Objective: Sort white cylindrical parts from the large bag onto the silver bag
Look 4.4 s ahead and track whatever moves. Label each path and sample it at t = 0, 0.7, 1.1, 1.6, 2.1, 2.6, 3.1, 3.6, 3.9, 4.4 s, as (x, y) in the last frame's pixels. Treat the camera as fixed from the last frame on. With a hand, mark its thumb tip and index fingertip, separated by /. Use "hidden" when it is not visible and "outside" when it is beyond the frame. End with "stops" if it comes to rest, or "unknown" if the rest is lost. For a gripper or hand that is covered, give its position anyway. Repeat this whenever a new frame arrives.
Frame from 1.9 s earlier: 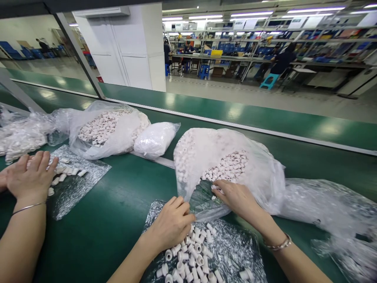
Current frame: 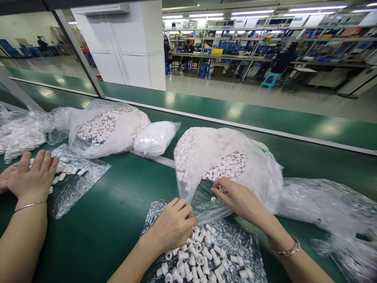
handful of white cylindrical parts: (223, 189) (222, 182) (211, 235) hidden hidden hidden hidden hidden hidden hidden
handful of white cylindrical parts: hidden hidden hidden hidden hidden (230, 181) (219, 190) (231, 179) (225, 197) (212, 236)
right hand: (217, 188)/(217, 192) (221, 176)/(219, 185) (209, 242)/(209, 238) (223, 181)/(224, 183) (226, 178)/(228, 181) (229, 175)/(228, 177) (218, 188)/(215, 187) (224, 176)/(222, 178) (217, 181)/(219, 182) (206, 240)/(210, 243)

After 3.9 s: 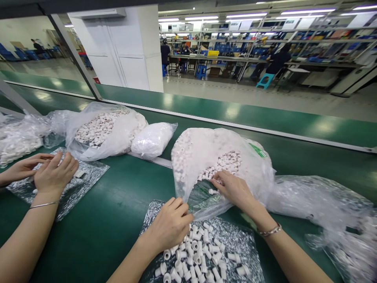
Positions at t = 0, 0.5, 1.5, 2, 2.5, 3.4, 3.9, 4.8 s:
handful of white cylindrical parts: (222, 195) (209, 234) hidden hidden hidden hidden hidden hidden
handful of white cylindrical parts: hidden hidden (225, 179) (216, 187) (231, 174) (203, 250) hidden hidden
right hand: (214, 180)/(216, 181) (203, 238)/(206, 241) (222, 172)/(215, 176) (216, 188)/(217, 187) (226, 166)/(222, 173) (210, 262)/(204, 255) (209, 183)/(206, 179) (206, 173)/(208, 179)

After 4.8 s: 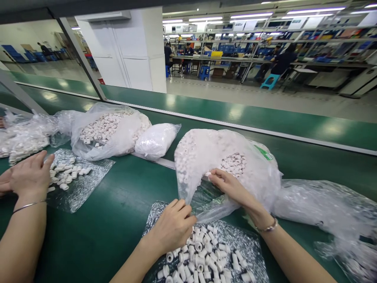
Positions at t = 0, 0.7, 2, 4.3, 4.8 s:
handful of white cylindrical parts: (209, 174) (209, 174) (210, 197) hidden hidden
left hand: (188, 221)/(192, 224) (188, 221)/(192, 224) (184, 214)/(188, 216) unknown
right hand: (210, 175)/(211, 181) (211, 176)/(212, 176) (202, 199)/(205, 207) unknown

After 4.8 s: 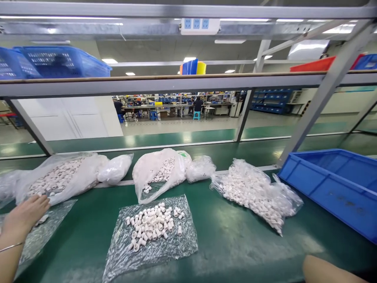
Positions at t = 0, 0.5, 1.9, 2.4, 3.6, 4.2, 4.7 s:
small clear plastic bag: hidden hidden hidden hidden (212, 160) (228, 145) (241, 152)
bundle of clear plastic bags: (201, 169) (201, 169) (202, 165) (204, 170) (206, 165) (198, 160) (203, 158)

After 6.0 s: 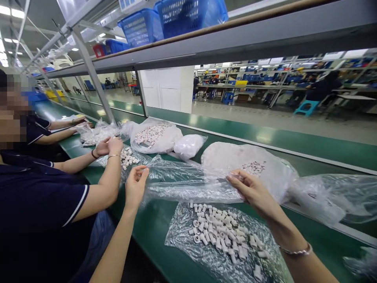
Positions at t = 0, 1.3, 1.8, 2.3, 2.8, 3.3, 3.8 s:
small clear plastic bag: (188, 181) (184, 176) (185, 168) (190, 177) stops
handful of white cylindrical parts: hidden hidden hidden hidden (264, 258) (275, 247) (281, 243)
left hand: (148, 169)/(144, 168) (205, 187)/(208, 186) (200, 180)/(203, 181) (183, 170)/(185, 173) stops
right hand: (228, 177)/(228, 182) (205, 195)/(197, 194) unknown

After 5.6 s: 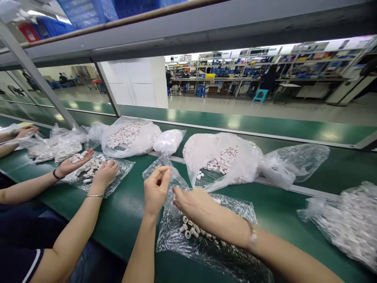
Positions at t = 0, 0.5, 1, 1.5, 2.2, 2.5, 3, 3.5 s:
small clear plastic bag: (168, 179) (149, 176) (157, 177) (166, 177) stops
handful of white cylindrical parts: hidden hidden hidden (229, 211) (227, 214) (252, 210) (241, 213) (249, 227)
left hand: (163, 170)/(162, 171) (121, 163)/(115, 163) unknown

